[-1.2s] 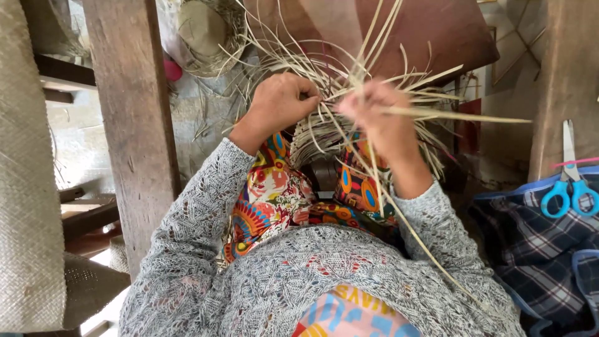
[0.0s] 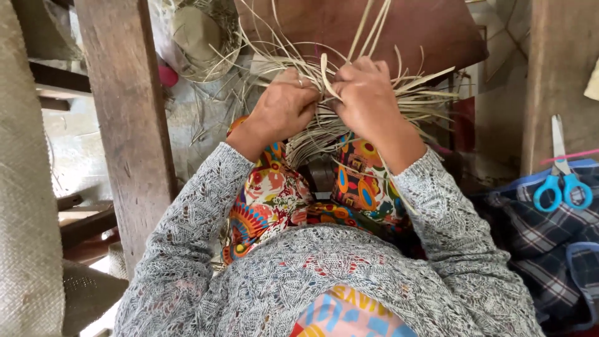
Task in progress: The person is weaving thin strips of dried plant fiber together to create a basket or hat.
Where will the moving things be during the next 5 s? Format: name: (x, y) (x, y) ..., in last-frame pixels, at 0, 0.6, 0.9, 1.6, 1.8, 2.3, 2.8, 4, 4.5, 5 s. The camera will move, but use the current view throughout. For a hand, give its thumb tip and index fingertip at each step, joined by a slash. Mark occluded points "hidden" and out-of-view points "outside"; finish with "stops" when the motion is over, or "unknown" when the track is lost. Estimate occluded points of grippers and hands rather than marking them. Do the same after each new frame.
left hand: (313, 101)/(309, 110) (314, 104)/(297, 109) (310, 100)/(307, 111) (315, 103)/(321, 105) (321, 103)/(325, 102) (316, 99)/(314, 111) (317, 108)/(316, 103) (306, 113)/(315, 103) (310, 104)/(317, 101) (312, 106)/(317, 105)
right hand: (333, 105)/(334, 94) (326, 78)/(330, 77) (383, 48)/(380, 61) (329, 100)/(331, 101) (332, 104)/(341, 101) (536, 101)/(398, 114) (332, 105)/(329, 100) (328, 117)/(326, 117) (339, 109)/(329, 91) (322, 106)/(320, 109)

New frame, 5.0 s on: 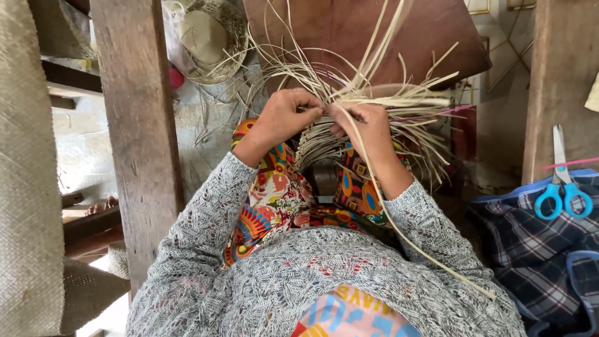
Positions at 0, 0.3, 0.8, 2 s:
left hand: (320, 110)/(325, 110) (325, 113)/(323, 112) (325, 115)/(311, 115) (310, 112)/(301, 117)
right hand: (330, 110)/(328, 114) (328, 117)/(331, 107) (320, 166)/(309, 168) (315, 116)/(311, 110)

